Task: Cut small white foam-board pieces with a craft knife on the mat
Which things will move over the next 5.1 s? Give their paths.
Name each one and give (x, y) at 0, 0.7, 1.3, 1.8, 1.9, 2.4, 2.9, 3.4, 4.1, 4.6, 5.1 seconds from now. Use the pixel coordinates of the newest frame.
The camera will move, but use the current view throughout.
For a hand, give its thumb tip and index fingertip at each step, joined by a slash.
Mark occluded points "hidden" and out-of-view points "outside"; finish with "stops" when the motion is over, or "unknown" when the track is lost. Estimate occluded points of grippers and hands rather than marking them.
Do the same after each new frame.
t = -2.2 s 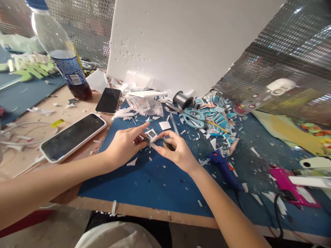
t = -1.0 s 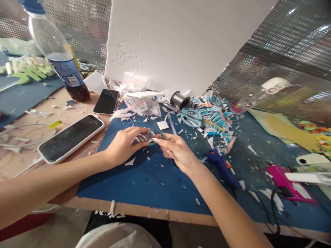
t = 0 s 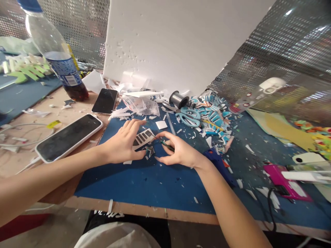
green craft knife: (168, 145) (176, 135) (176, 132) (162, 138) (163, 136) (171, 132) (175, 128) (178, 131) (174, 133) (177, 132) (178, 131)
white foam-board strip with dark stripes: (143, 138) (143, 129) (139, 129) (139, 129) (142, 129) (137, 122) (151, 127) (155, 132) (157, 133) (159, 133) (160, 131)
left hand: (143, 150)/(147, 125) (141, 142)/(149, 127) (129, 145)/(141, 137) (146, 152)/(156, 146) (140, 139)/(146, 134) (136, 131)/(135, 118) (143, 134)/(141, 114) (148, 132)/(144, 139) (148, 135)/(147, 139) (150, 133)/(144, 142) (146, 128)/(148, 131)
right hand: (158, 159)/(154, 142) (169, 140)/(174, 133) (170, 131)/(175, 132) (156, 137)/(158, 131) (157, 135)/(159, 131) (164, 129)/(166, 132) (169, 124)/(168, 126) (168, 127)/(169, 136) (165, 129)/(164, 137) (167, 127)/(170, 137) (167, 126)/(169, 136)

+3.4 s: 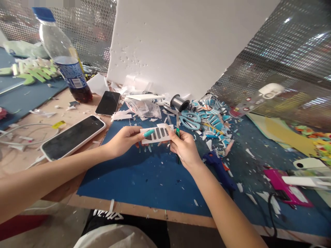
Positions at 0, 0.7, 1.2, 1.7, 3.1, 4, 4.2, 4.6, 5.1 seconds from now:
green craft knife: (178, 134) (175, 135) (178, 134) (179, 134) hidden (167, 136) (162, 142) (163, 136) (162, 136)
white foam-board strip with dark stripes: (157, 134) (158, 135) (160, 134) (161, 133) hidden (177, 128) stops
small white foam piece with grey triangle: hidden (146, 138) (147, 138) (145, 135) (139, 127) (143, 136) (144, 137) (145, 138) (147, 141)
left hand: (150, 134)/(145, 141) (149, 136)/(148, 140) (151, 135)/(145, 143) (148, 130)/(149, 133) (141, 130)/(145, 118) (150, 147)/(149, 128) (151, 150)/(150, 128) (150, 147)/(152, 125) (150, 154)/(154, 129)

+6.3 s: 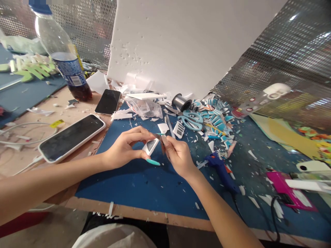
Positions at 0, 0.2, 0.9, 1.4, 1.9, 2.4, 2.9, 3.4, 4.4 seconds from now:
green craft knife: (161, 138) (160, 138) (158, 141) (155, 147) (160, 139) (164, 134) (161, 137) (162, 138) (162, 140)
small white foam piece with grey triangle: (151, 146) (150, 146) (150, 147) (149, 145) (148, 145) (149, 138) (149, 144) (149, 145) (151, 145)
left hand: (150, 159)/(156, 140) (150, 158)/(156, 139) (150, 159)/(156, 144) (149, 156)/(156, 133) (152, 161)/(155, 135) (150, 149)/(152, 121) (153, 160)/(155, 131) (153, 162)/(155, 135) (152, 159)/(158, 136)
right hand: (163, 140)/(166, 154) (163, 140)/(166, 154) (162, 143)/(165, 157) (159, 146)/(163, 161) (165, 140)/(167, 153) (168, 139)/(160, 145) (165, 141)/(161, 149) stops

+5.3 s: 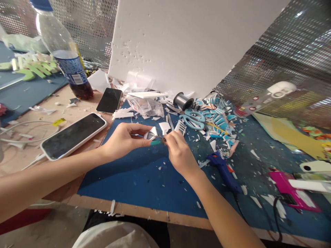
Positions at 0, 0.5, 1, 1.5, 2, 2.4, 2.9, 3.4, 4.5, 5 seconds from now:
small white foam piece with grey triangle: (152, 134) (151, 136) (153, 137) (152, 136) (152, 139) (152, 141) (154, 142) (154, 145) (155, 141) (156, 146)
left hand: (154, 142)/(152, 130) (155, 146)/(153, 133) (156, 148)/(155, 135) (154, 144)/(153, 135) (155, 149)/(154, 142) (155, 150)/(155, 138) (154, 150)/(155, 139) (154, 150)/(156, 139) (152, 145)/(155, 136) (154, 150)/(156, 143)
right hand: (169, 140)/(162, 144) (170, 140)/(161, 145) (169, 141)/(160, 143) (169, 141)/(161, 140) (168, 142)/(160, 140) (167, 143)/(160, 144) (166, 143)/(159, 145) (164, 143)/(157, 147) (166, 142)/(160, 143) (165, 145)/(157, 150)

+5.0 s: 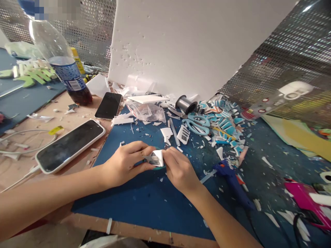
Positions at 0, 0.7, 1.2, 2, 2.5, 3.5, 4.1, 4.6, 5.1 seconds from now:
green craft knife: (165, 152) (166, 150) (165, 152) (165, 147) (166, 145) (177, 139) (166, 148) (162, 151) (160, 150)
small white foam piece with grey triangle: (156, 158) (152, 149) (153, 154) (151, 145) (149, 142) (153, 155) (150, 148) (152, 154) (152, 154)
left hand: (154, 163)/(156, 154) (147, 154)/(153, 143) (150, 159)/(154, 147) (149, 148)/(153, 140) (149, 147)/(153, 139) (154, 160)/(157, 147) (152, 154)/(153, 138) (155, 160)/(155, 143) (155, 162)/(152, 145)
right hand: (165, 156)/(158, 161) (171, 151)/(165, 155) (170, 150)/(164, 154) (171, 148)/(165, 149) (175, 145)/(168, 147) (178, 142)/(172, 143) (169, 148)/(164, 151) (168, 150)/(161, 153) (166, 150)/(159, 153)

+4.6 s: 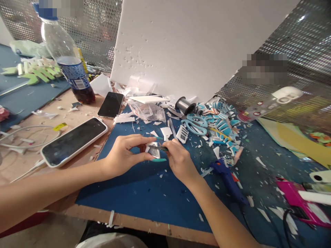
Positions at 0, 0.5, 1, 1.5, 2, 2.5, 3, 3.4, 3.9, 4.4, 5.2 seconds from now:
green craft knife: (162, 148) (160, 147) (161, 146) (159, 145) (160, 143) (160, 144) (167, 139) (168, 140) (171, 148) (171, 143) (164, 152)
small white foam piece with grey triangle: (154, 150) (153, 150) (152, 148) (152, 147) (149, 143) (149, 146) (150, 146) (149, 144) (153, 149) (154, 150) (150, 147)
left hand: (156, 156)/(156, 141) (155, 158)/(153, 143) (153, 151)/(151, 140) (152, 152)/(153, 137) (154, 150)/(152, 135) (155, 154)/(153, 142) (154, 155)/(154, 136) (153, 150)/(155, 131) (153, 156)/(161, 139) (154, 156)/(161, 139) (153, 158)/(154, 141)
right hand: (168, 147)/(161, 150) (166, 148)/(160, 150) (168, 146)/(162, 149) (167, 146)/(158, 148) (170, 144)/(161, 144) (168, 145)/(161, 145) (172, 142)/(165, 143) (169, 144)/(164, 147) (163, 145)/(166, 155) (166, 143)/(167, 152) (166, 148)/(166, 167)

